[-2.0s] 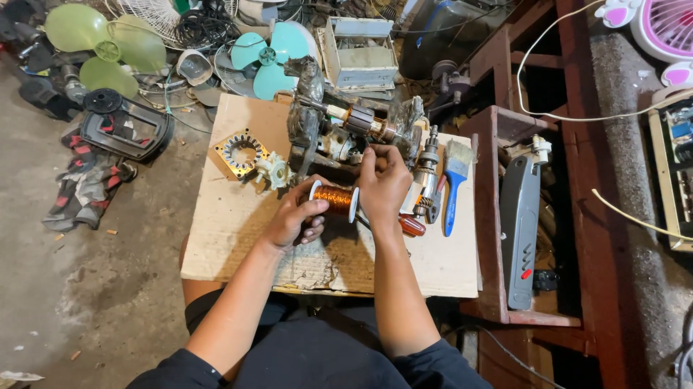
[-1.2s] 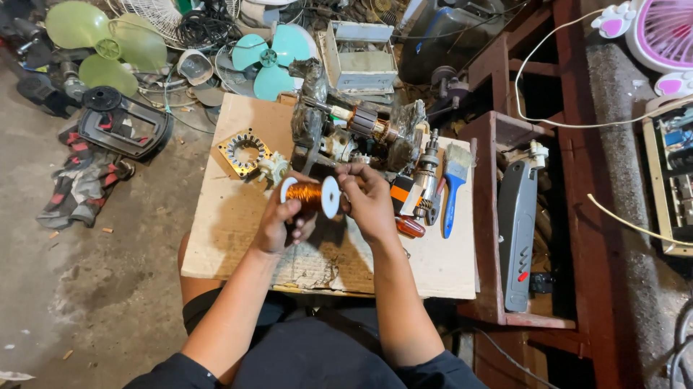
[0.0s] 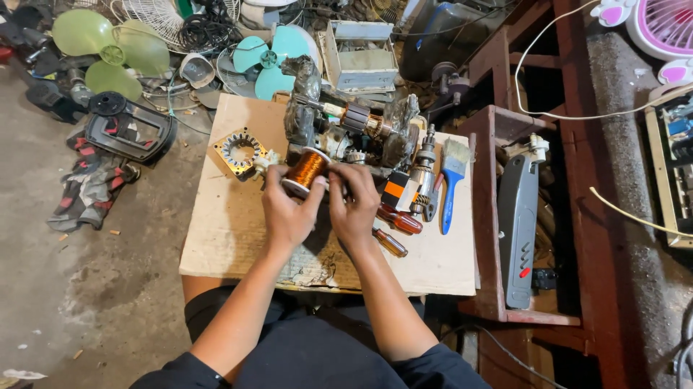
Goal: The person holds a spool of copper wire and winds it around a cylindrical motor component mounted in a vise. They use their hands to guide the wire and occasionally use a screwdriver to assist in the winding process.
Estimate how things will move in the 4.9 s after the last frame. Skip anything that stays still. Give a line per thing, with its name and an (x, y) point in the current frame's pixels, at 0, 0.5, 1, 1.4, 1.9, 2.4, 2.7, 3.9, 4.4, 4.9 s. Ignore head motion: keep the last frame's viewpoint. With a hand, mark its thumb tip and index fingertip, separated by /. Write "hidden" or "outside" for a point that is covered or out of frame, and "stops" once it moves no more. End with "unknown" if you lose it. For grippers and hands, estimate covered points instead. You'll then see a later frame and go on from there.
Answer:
white spool of copper wire: (306, 172) (323, 193) (326, 241) (306, 219) (292, 187) (314, 246) (282, 185) (315, 218) (294, 194) (303, 169)
left hand: (327, 182)/(301, 177) (328, 189)/(318, 193) (324, 251)/(341, 233) (299, 237)/(316, 207) (301, 195)/(288, 178) (303, 258)/(325, 238) (274, 188)/(280, 179) (314, 227)/(324, 213) (287, 208)/(294, 187) (314, 176)/(296, 173)
right hand: (334, 171)/(331, 165) (357, 173)/(358, 157) (340, 179)/(343, 162) (343, 192)/(350, 173) (336, 213)/(336, 220) (371, 170)/(359, 163) (328, 195)/(322, 194) (330, 162)/(332, 145) (346, 181)/(346, 170) (341, 175)/(347, 172)

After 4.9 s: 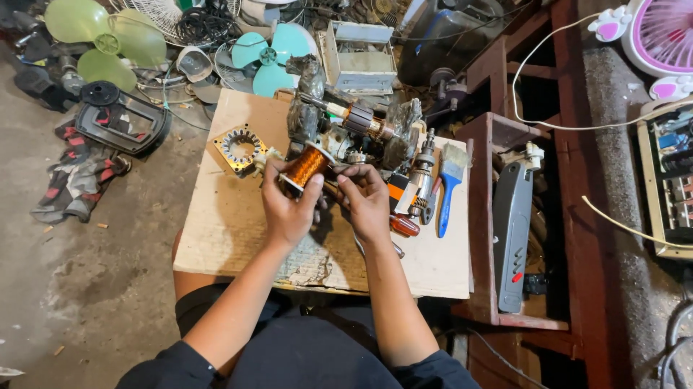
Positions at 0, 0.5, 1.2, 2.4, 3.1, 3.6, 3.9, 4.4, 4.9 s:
white spool of copper wire: (305, 169) (332, 174) (337, 184) (306, 203) (312, 205) (324, 229) (298, 193) (318, 211) (289, 184)
left hand: (316, 176)/(297, 172) (345, 183)/(324, 186) (335, 184)/(336, 184) (298, 203)/(314, 190) (322, 214)/(309, 208) (325, 240)/(329, 221) (300, 204)/(304, 185) (328, 225)/(314, 220) (277, 190)/(293, 185)
right hand: (342, 175)/(348, 173) (355, 161)/(348, 162) (363, 149)/(358, 137) (337, 183)/(335, 176) (339, 184)/(335, 192) (354, 172)/(349, 158) (324, 187)/(319, 182) (347, 186)/(342, 181) (329, 175)/(329, 173)

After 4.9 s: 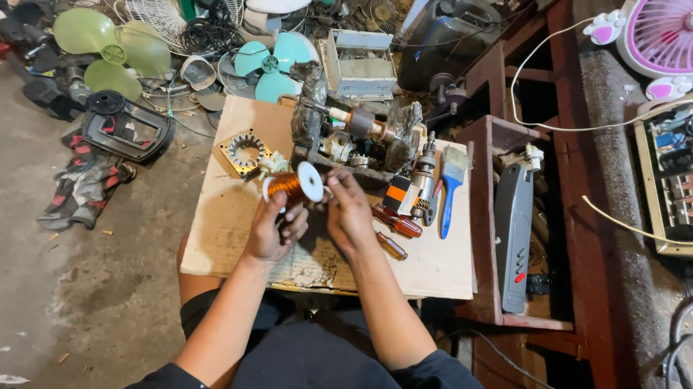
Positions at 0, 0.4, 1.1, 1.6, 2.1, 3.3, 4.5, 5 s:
white spool of copper wire: (292, 186) (307, 189) (300, 206) (319, 208) (306, 189) (324, 236) (301, 187) (317, 206)
left hand: (281, 191)/(297, 187) (317, 197)/(304, 184) (292, 216)/(308, 198) (314, 214)/(327, 195) (304, 199)/(306, 187) (320, 252)/(327, 232) (295, 192)/(304, 184) (325, 211)/(313, 201)
right hand: (331, 176)/(332, 174) (325, 209)/(324, 208) (338, 164)/(335, 176) (333, 164)/(328, 161) (352, 189)/(365, 190) (349, 177)/(345, 166) (344, 199)/(336, 198) (350, 187)/(340, 191)

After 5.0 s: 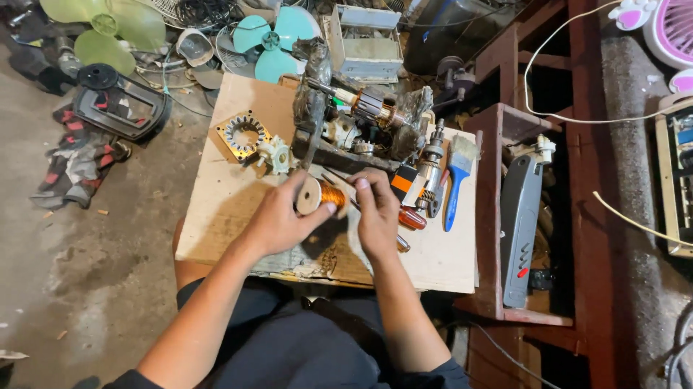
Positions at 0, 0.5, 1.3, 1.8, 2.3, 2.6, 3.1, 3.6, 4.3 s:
white spool of copper wire: (322, 198) (327, 203) (303, 177) (326, 192) (332, 204) (334, 203) (306, 190) (322, 197) (314, 195)
left hand: (330, 203)/(318, 192) (331, 209)/(340, 188) (299, 179)/(304, 172) (331, 203)/(326, 188) (332, 209)/(334, 200) (335, 213)/(338, 199) (293, 199)/(313, 183) (334, 205)/(322, 197) (305, 199)/(319, 188)
right hand: (358, 179)/(347, 183) (357, 172)/(356, 163) (342, 194)/(339, 192) (353, 180)/(344, 182) (371, 155)/(374, 140) (380, 151)/(382, 139) (332, 173)/(334, 163) (343, 192)/(341, 185) (344, 166)/(353, 141)

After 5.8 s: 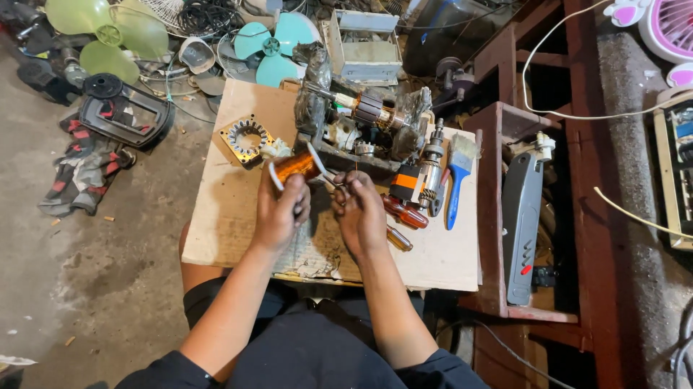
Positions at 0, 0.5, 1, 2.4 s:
white spool of copper wire: (296, 168) (319, 188) (324, 194) (316, 178)
left hand: (298, 177)/(291, 158) (339, 196)/(322, 183) (330, 199)/(321, 190) (324, 184)/(317, 179)
right hand: (355, 181)/(352, 180) (340, 182)/(338, 184) (346, 155)/(340, 144) (331, 182)/(330, 160)

